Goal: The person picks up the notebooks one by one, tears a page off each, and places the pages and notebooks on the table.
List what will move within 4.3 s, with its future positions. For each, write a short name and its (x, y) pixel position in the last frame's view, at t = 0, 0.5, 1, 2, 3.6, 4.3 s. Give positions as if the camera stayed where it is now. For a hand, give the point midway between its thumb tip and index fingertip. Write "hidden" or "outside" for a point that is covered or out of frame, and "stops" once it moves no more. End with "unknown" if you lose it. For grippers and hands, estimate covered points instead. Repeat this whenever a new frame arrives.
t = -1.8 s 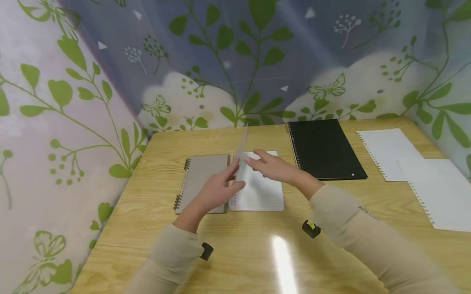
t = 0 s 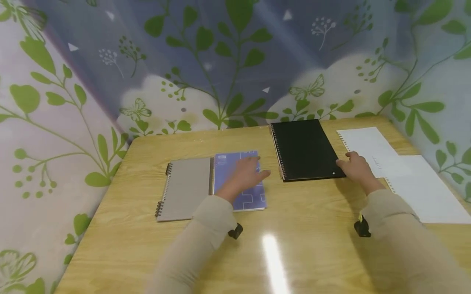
black spiral notebook: (306, 149) (305, 150) (305, 153) (295, 169) (263, 169) (262, 172)
left hand: (263, 163) (286, 162) (284, 164) (275, 184) (218, 164) (213, 180)
right hand: (336, 155) (332, 163) (327, 165) (322, 179) (309, 160) (308, 164)

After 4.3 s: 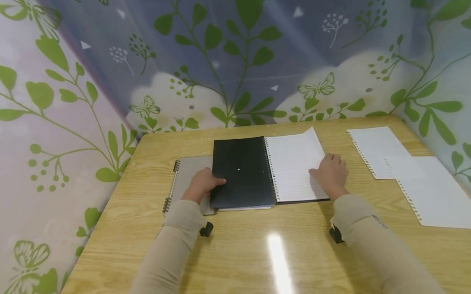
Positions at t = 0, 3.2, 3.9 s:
large white lined page: (298, 166) (308, 172) (313, 171)
left hand: (220, 177) (262, 164) (263, 163)
right hand: (316, 164) (326, 159) (337, 172)

